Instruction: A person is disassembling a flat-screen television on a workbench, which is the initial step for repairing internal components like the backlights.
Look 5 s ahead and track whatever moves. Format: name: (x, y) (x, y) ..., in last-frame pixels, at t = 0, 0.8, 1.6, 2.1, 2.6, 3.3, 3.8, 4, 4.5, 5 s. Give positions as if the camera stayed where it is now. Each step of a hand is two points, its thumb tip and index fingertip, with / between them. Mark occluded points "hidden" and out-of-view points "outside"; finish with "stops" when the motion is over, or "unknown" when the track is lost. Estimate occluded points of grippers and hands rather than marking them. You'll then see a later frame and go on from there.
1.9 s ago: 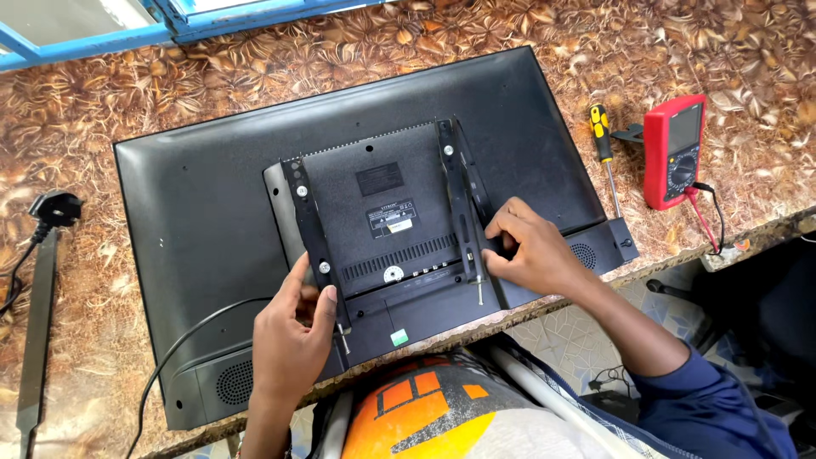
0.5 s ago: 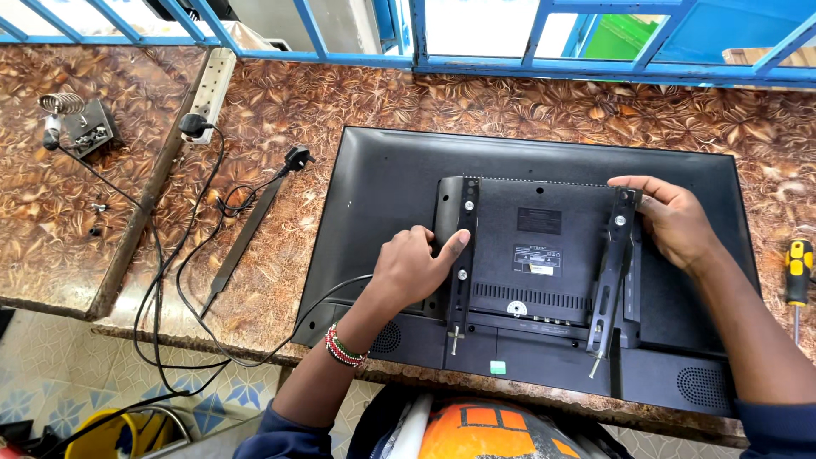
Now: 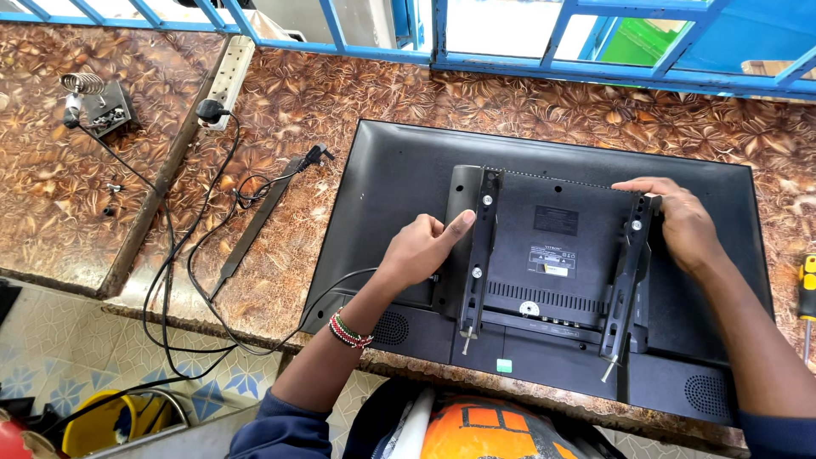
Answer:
black TV back cover with mounting brackets: (553, 252) (547, 249) (547, 254) (543, 257) (573, 238) (646, 211) (799, 305) outside outside outside
black power cord with plug: (219, 319) (219, 319) (219, 319) (219, 319) (219, 319) (250, 302) (313, 256) stops
left hand: (470, 214)/(441, 244) (492, 258)/(435, 218) (474, 294)/(444, 245) (479, 321)/(439, 253) (460, 278)/(448, 232) (432, 280)/(437, 254) (438, 309)/(442, 272) (460, 371)/(476, 355) outside outside
right hand: (664, 200)/(620, 190) (572, 378)/(638, 298) (634, 336)/(640, 304) (639, 332)/(642, 320) (679, 336)/(698, 313) (776, 323)/outside outside unknown

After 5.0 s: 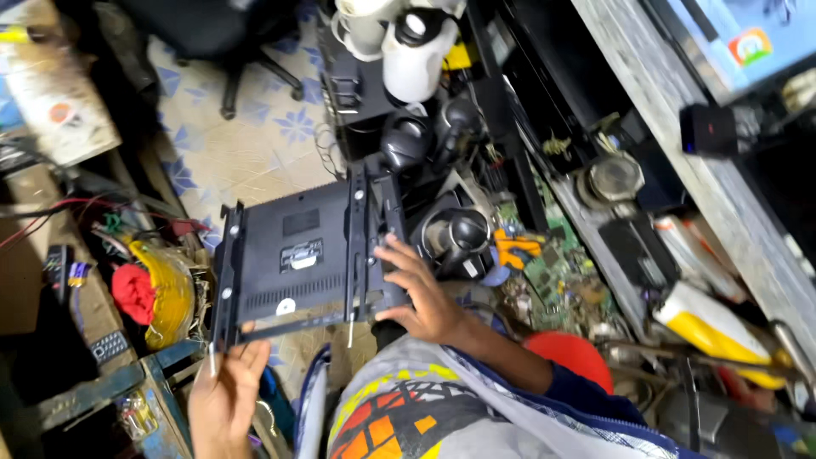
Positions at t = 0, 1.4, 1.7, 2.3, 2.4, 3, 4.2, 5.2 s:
black TV back cover with mounting brackets: (303, 255) (477, 54) (479, 64) (485, 57) hidden hidden hidden hidden
right hand: (379, 319)/(385, 280) (482, 87)/(483, 96) (471, 94)/(480, 102) (483, 72)/(484, 74) (478, 56)/(472, 56) outside outside outside

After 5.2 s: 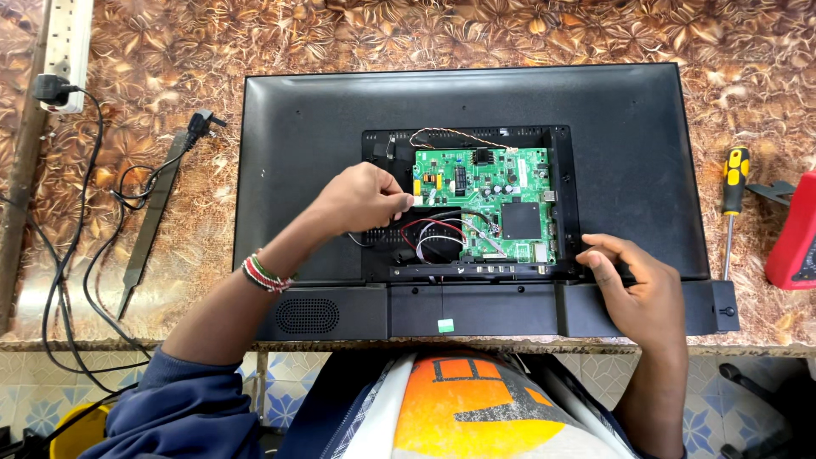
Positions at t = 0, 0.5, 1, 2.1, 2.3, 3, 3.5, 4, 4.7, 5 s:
black power cord with plug: (102, 306) (107, 301) hidden (209, 198) stops
white ribbon cable with connector: (431, 226) (431, 226) (431, 226) hidden hidden (488, 243) (493, 233) (501, 219) (388, 240) (398, 197)
left hand: (411, 200)/(395, 216) (400, 204)/(379, 223) unknown

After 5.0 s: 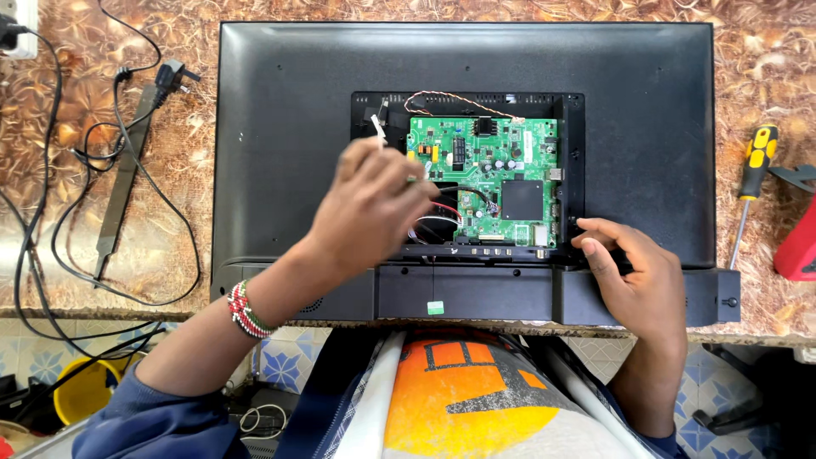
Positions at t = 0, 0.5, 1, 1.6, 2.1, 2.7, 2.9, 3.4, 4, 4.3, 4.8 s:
yellow and black screwdriver: (751, 186) (751, 186) (751, 186) (751, 186) (751, 186) (751, 186) (751, 186) (769, 170) (666, 274) (655, 282) (626, 300)
red, black and white speaker wires: (442, 208) (454, 213) (460, 217) (454, 216) (392, 195) stops
left hand: (422, 197)/(427, 189) (468, 215)/(444, 223) (462, 220)/(448, 224) (461, 206)/(439, 225) (383, 174)/(355, 190) (392, 331)/(369, 250) (384, 316)/(373, 248) (384, 317)/(373, 247) (442, 319)/(422, 227) (523, 315)/(534, 253) (615, 327)/(651, 295)
right hand: (588, 242)/(582, 227) (591, 239)/(583, 224) (574, 248)/(570, 218) (574, 247)/(572, 217) (574, 245)/(571, 217) (578, 246)/(573, 225) (718, 213)/(709, 204) (776, 207)/(769, 204) (591, 275)/(563, 276) (583, 286)/(560, 278) (569, 312)/(569, 294)

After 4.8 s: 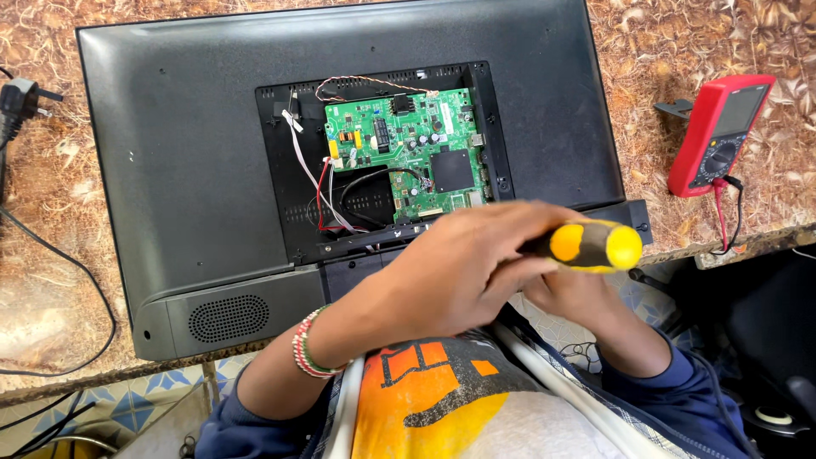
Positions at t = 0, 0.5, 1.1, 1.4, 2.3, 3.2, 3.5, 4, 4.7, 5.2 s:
yellow and black screwdriver: (561, 245) (574, 217) (616, 185) (567, 207) (468, 235) (382, 255) (391, 259) (417, 221) (391, 212) (207, 275)
left hand: (556, 259)/(580, 223) (512, 247)/(530, 223) (460, 286)/(447, 228) (450, 283)/(441, 234) (257, 254)/(292, 271) (383, 314)/(337, 256) (354, 294)/(333, 277) (302, 316)/(324, 301) (233, 342)/(252, 373) (50, 405)/(74, 406)
right hand: (516, 267)/(512, 250) (498, 251)/(484, 220) (509, 229)/(498, 226) (492, 231)/(478, 224) (377, 265)/(368, 259) (363, 287)/(349, 260) (364, 279)/(355, 282) (342, 264)/(335, 254) (266, 315)/(260, 314) (126, 350)/(139, 338)

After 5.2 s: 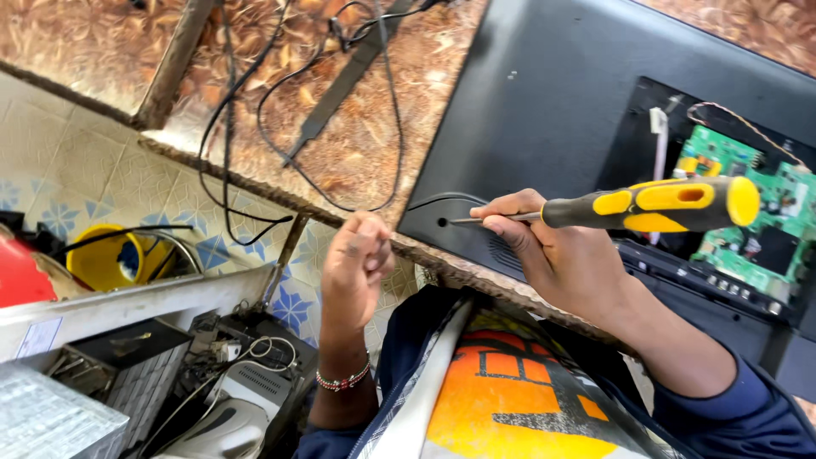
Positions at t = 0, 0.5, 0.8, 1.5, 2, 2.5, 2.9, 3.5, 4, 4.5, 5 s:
yellow and black screwdriver: (599, 210) (493, 214) (491, 240) (491, 205) (485, 190) (484, 210) (470, 196) (500, 211) (489, 196) (484, 231) (479, 219)
left hand: (374, 228)/(381, 240) (455, 233)/(481, 181) (478, 233)/(440, 226) (489, 243)/(482, 196) (490, 196)/(453, 200) (452, 236)/(473, 186) (465, 212)/(434, 194) (470, 219)/(501, 199) (457, 213)/(476, 202) (469, 224)/(457, 221) (456, 224)/(442, 227)
right hand: (503, 229)/(491, 224) (466, 235)/(468, 224) (486, 258)/(478, 247) (455, 237)/(465, 240) (465, 218)/(477, 224) (453, 230)/(476, 247) (469, 226)/(504, 247) (480, 258)/(560, 203) (598, 209)/(523, 229) (466, 290)/(562, 251) (502, 266)/(431, 195)

